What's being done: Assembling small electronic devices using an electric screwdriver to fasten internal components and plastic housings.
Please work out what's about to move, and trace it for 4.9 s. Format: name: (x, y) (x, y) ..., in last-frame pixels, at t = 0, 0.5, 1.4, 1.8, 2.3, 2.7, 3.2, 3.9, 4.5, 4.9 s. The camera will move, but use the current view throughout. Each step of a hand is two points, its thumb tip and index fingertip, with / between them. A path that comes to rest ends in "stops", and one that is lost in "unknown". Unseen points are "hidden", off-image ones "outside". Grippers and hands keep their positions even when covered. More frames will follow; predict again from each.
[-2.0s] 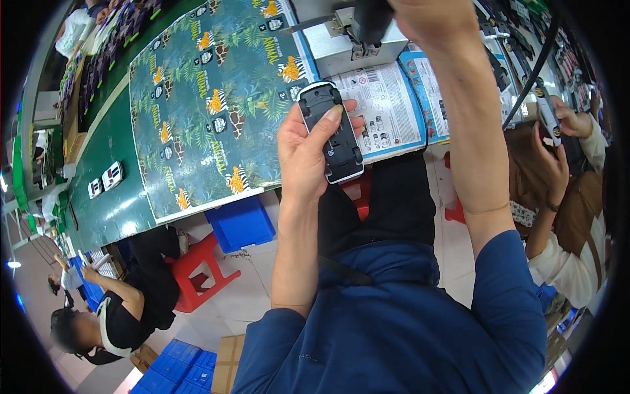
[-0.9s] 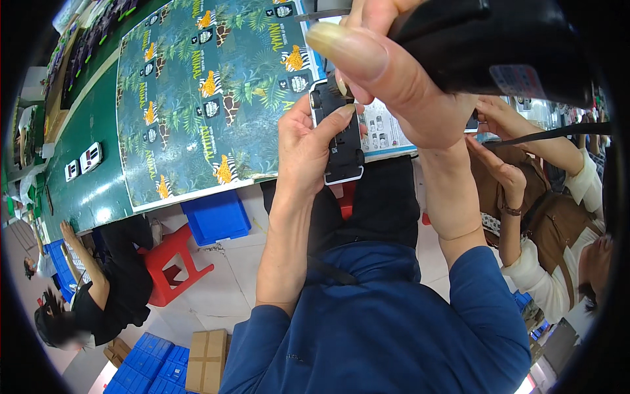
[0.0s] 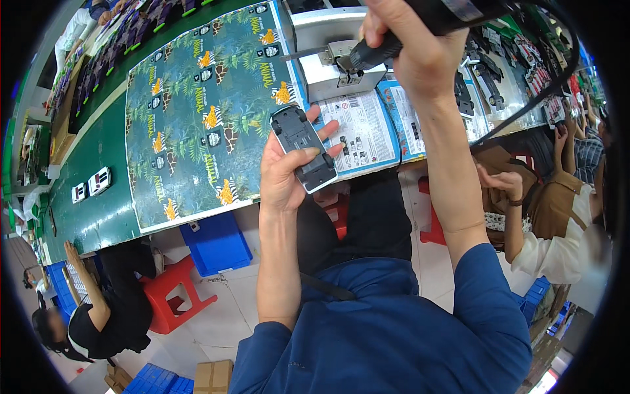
black electric screwdriver: (418, 22) (445, 73) (412, 95) (415, 151) (445, 151) (447, 148) (504, 187) (553, 215) (568, 190) (443, 17)
white toy car with black underside: (303, 148) (298, 146) (295, 139) (266, 134) (124, 173) (82, 194) (82, 194) hidden hidden hidden
white toy car with black underside: hidden hidden hidden hidden hidden hidden (426, 103) (426, 103) (408, 115) (315, 153)
left hand: (314, 155)/(304, 110) (306, 151)/(282, 102) (296, 143)/(290, 105) (278, 97)/(287, 96) (153, 170)/(135, 150) (119, 192)/(98, 181) (244, 155)/(224, 135) (412, 142)/(408, 128) (416, 115)/(399, 99) (300, 133)/(310, 126)
right hand: outside (408, 40)/(393, 49) (321, 143)/(347, 122) (433, 172)/(423, 136) (478, 166)/(459, 133) (473, 159)/(456, 132) (526, 207)/(522, 175) (535, 262)/(543, 224) (559, 216)/(561, 181) (380, 2)/(382, 14)

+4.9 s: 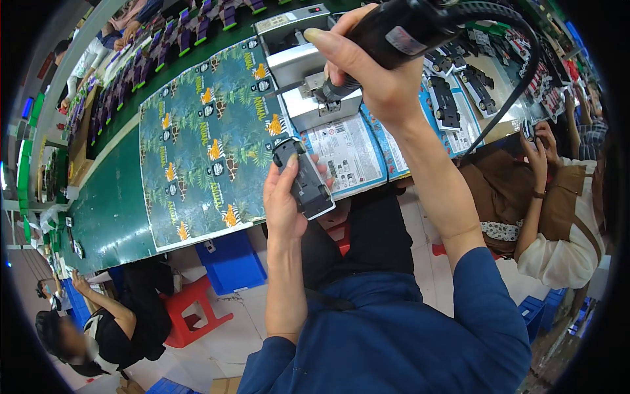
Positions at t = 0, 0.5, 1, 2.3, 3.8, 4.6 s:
black electric screwdriver: (382, 41) (286, 12) (305, 7) (357, 91) (433, 41) (350, 59)
white toy car with black underside: (303, 178) (301, 179) (309, 176) (316, 183) (298, 171) (290, 172)
left hand: (291, 161)/(300, 154) (287, 160)/(292, 149) (305, 160)/(306, 148) (320, 164)/(319, 150) (302, 179)/(298, 145) (300, 185)/(289, 150)
right hand: (317, 45)/(327, 53) (248, 44)/(279, 43) (264, 47)/(288, 47) (289, 113)/(299, 101) (372, 40)/(370, 48) (312, 52)/(310, 52)

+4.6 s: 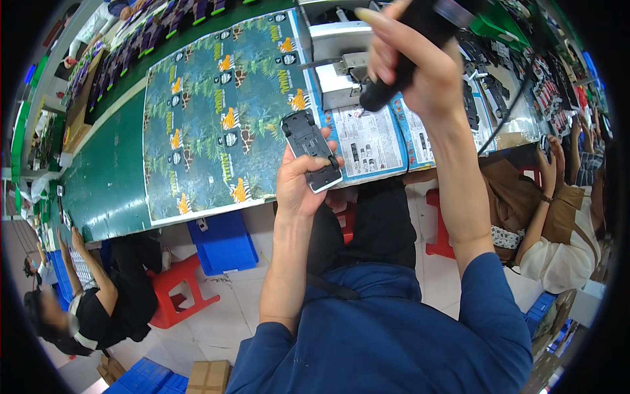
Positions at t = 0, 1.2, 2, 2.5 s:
black electric screwdriver: (418, 41) (409, 117) (462, 155) (501, 175)
white toy car with black underside: (311, 150) (316, 145) (188, 145) (90, 185)
left hand: (320, 164)/(311, 127) (321, 150)/(324, 122) (213, 174)/(194, 122) (76, 252)/(74, 248)
right hand: (384, 25)/(378, 25) (332, 169)/(356, 146) (482, 176)/(466, 149) (499, 203)/(492, 174)

